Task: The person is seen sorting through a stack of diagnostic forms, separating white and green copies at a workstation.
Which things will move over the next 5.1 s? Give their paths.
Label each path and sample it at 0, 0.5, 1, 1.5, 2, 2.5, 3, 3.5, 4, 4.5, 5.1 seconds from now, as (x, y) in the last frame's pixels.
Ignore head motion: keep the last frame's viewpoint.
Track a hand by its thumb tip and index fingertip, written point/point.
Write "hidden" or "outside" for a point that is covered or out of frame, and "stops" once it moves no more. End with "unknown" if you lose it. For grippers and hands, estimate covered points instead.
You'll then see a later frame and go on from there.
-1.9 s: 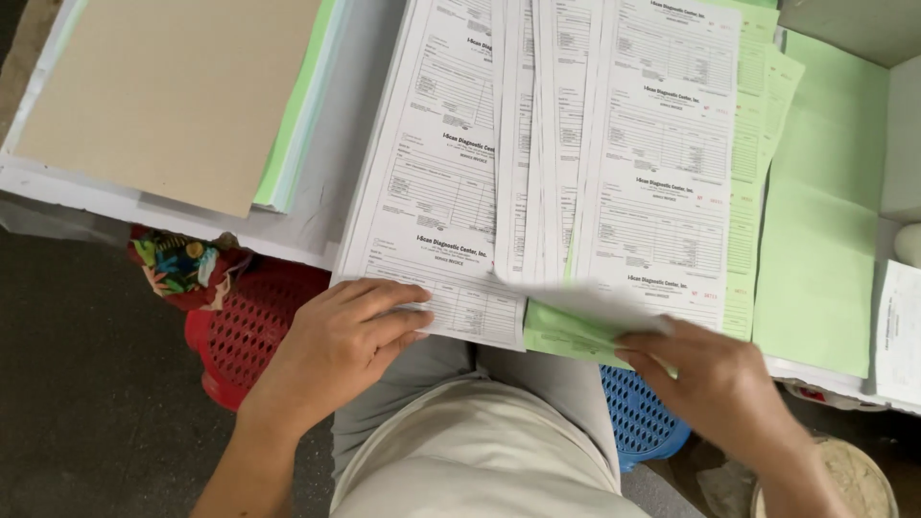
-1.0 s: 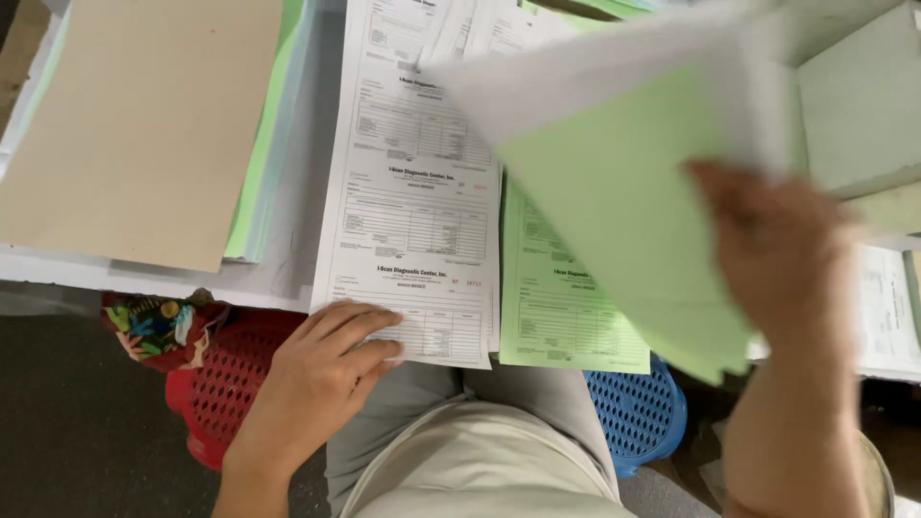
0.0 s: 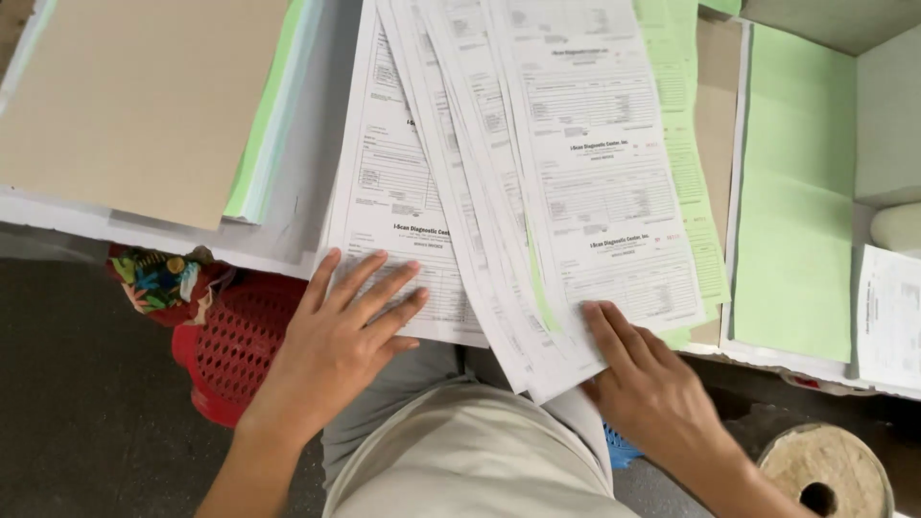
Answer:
bundle of collated white and green forms: (561, 165) (584, 148) (683, 121) (562, 133) (582, 147) (677, 115) (540, 140) (572, 155) (581, 139) (523, 140) (575, 163)
left hand: (418, 348)/(423, 289) (412, 341)/(409, 324) (434, 328)/(426, 312) (448, 338)/(427, 272) (415, 341)/(412, 330) (416, 343)/(412, 333) (469, 321)/(470, 297) (414, 343)/(413, 297) (409, 342)/(398, 324) (434, 330)/(432, 314) (421, 307)/(421, 272)
right hand: (611, 364)/(616, 360) (635, 345)/(644, 329) (725, 275)/(755, 211) (673, 303)/(653, 290) (630, 348)/(632, 338) (778, 227)/(814, 161) (565, 320)/(562, 297) (604, 362)/(628, 375) (673, 297)/(682, 261) (580, 329)/(614, 318) (605, 362)/(610, 341)

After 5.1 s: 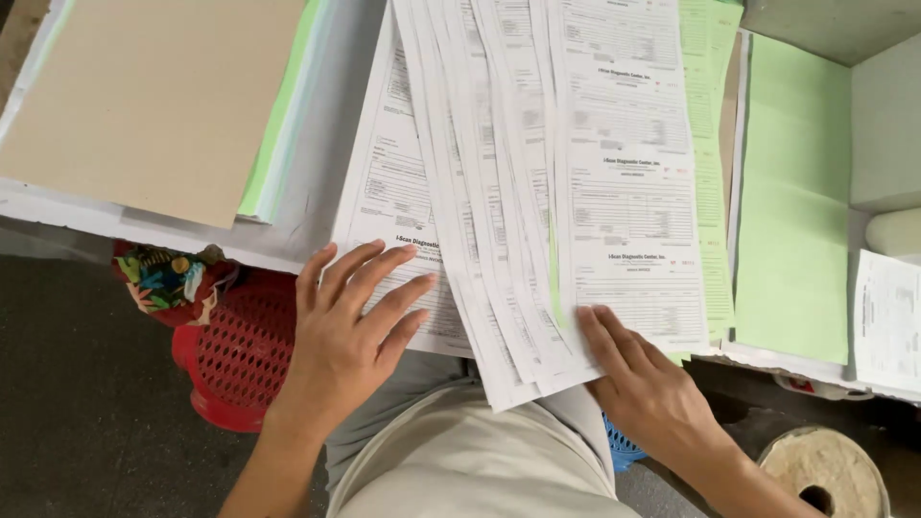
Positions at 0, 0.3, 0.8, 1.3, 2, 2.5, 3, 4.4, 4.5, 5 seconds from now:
bundle of collated white and green forms: (576, 173) (580, 159) (707, 111) (557, 129) (587, 150) (573, 165) (593, 158) outside (682, 4) (609, 53)
left hand: (427, 315)/(427, 280) (421, 354)/(421, 312) (425, 355)/(413, 341) (464, 314)/(452, 286) (479, 291)/(414, 186) (470, 293)/(419, 194) (405, 278)/(347, 197) outside (377, 102)/outside (340, 137)/(303, 108)
right hand: (608, 368)/(612, 348) (620, 338)/(624, 330) (784, 228)/(809, 162) (626, 284)/(605, 263) (696, 281)/(708, 236) (579, 333)/(569, 311) (598, 336)/(596, 320) outside (896, 255)/outside (777, 268)/(918, 254)

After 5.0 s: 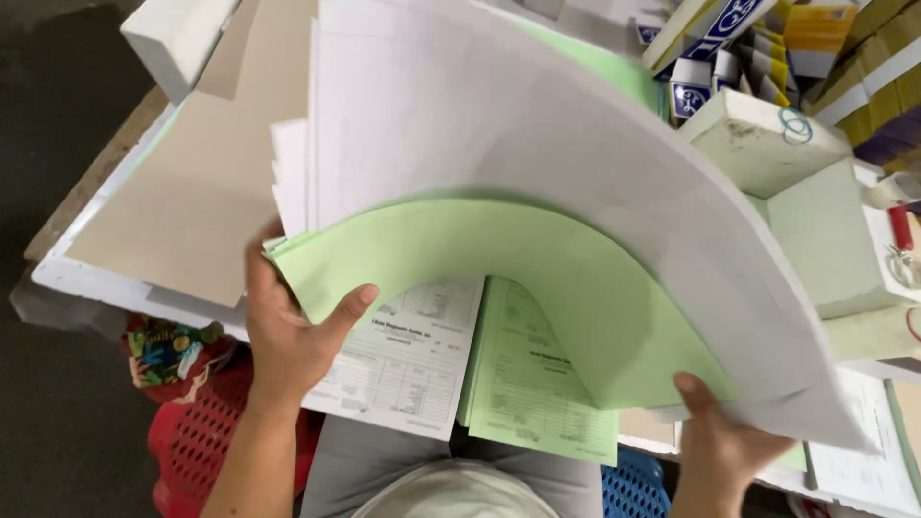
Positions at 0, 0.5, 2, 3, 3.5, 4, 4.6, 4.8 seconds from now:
bundle of collated white and green forms: (532, 201) (545, 214) (555, 232) (540, 251) (542, 222) (567, 265) (591, 287) (598, 293)
left hand: (344, 259)/(320, 239) (328, 273)/(296, 247) (399, 264)/(328, 226) (374, 262)/(323, 219) (366, 252)/(358, 233) (380, 278)/(364, 243) (402, 271)/(400, 257) (507, 244)/(533, 236)
right hand: (695, 356)/(800, 343) (710, 351)/(773, 328) (696, 360)/(814, 342) (687, 346)/(765, 324) (699, 337)/(736, 336) (718, 374)/(773, 367) (727, 348)/(817, 319) (652, 293)/(685, 219)

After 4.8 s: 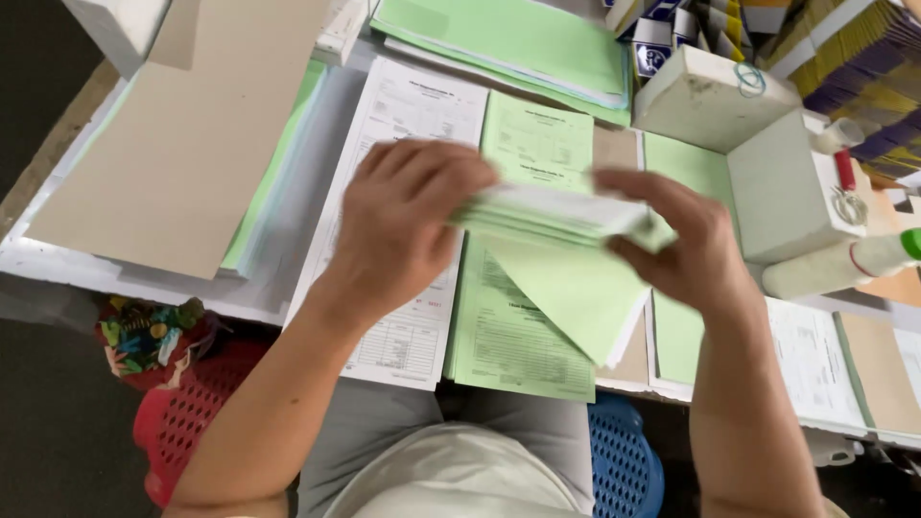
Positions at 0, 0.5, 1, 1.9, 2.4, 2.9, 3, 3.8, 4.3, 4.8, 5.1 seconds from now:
bundle of collated white and green forms: (554, 245) (830, 182) outside outside outside (862, 348) (821, 362) (551, 238) (454, 247) (471, 238) (485, 219)
left hand: (463, 197)/(485, 183) (784, 79)/(790, 32) (906, 185)/outside (765, 257)/(789, 205) (734, 281)/(744, 250) (698, 256)/(712, 213) (690, 241)/(658, 144) (294, 264)/(373, 239) (318, 247)/(306, 224) (301, 244)/(267, 216) (298, 243)/(271, 218)
right hand: (607, 248)/(634, 171) outside outside (827, 309)/(832, 291) (817, 335)/(854, 323) (775, 346)/(795, 333) (797, 374)/(813, 349) (580, 172)/(568, 149) (577, 282)/(569, 237) (663, 308)/(686, 280) (646, 296)/(675, 278)

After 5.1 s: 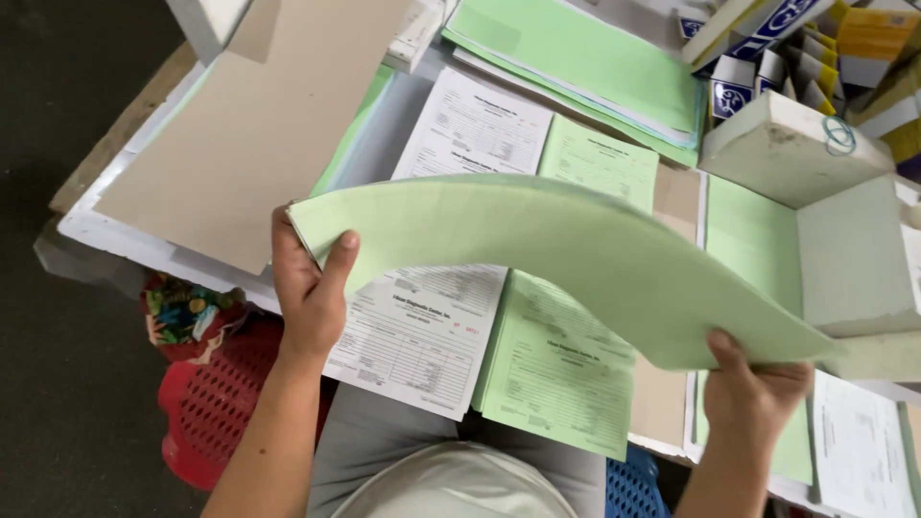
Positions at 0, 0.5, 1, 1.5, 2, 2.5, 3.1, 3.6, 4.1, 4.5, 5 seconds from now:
bundle of collated white and green forms: (547, 237) (557, 271) (569, 307) (584, 296) (566, 266) (540, 300) (517, 284) (521, 353) (530, 322) (531, 328) (672, 296)
left hand: (361, 242)/(338, 213) (368, 243)/(362, 215) (366, 245)/(365, 218) (373, 244)/(373, 210) (383, 254)/(383, 217) (371, 254)/(372, 229) (400, 235)/(390, 209) (347, 261)/(338, 257) (362, 267)/(361, 247) (366, 270)/(367, 245) (578, 200)/(590, 126)
right hand: (705, 336)/(739, 322) (710, 352)/(733, 341) (725, 371)/(750, 349) (731, 376)/(756, 356) (704, 371)/(724, 351) (700, 366)/(712, 348) (648, 324)/(657, 296) (716, 388)/(734, 374) (696, 385)/(706, 371) (710, 385)/(712, 374) (725, 452)/(733, 432)

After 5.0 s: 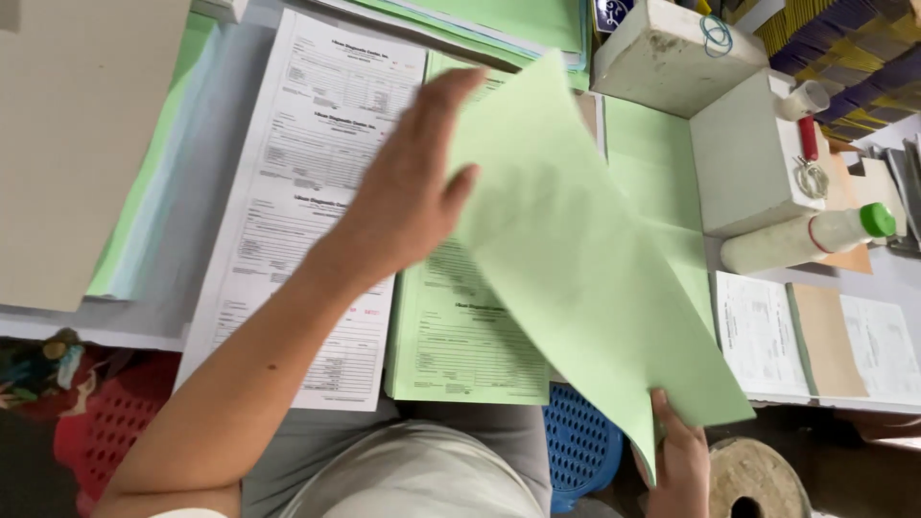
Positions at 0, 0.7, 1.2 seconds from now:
bundle of collated white and green forms: (590, 252) (657, 239) (642, 223)
left hand: (475, 166)/(472, 77) (462, 293)/(473, 225) (457, 292)/(464, 226)
right hand: (654, 389)/(661, 368) (684, 331)/(684, 318) (682, 345)/(709, 331)

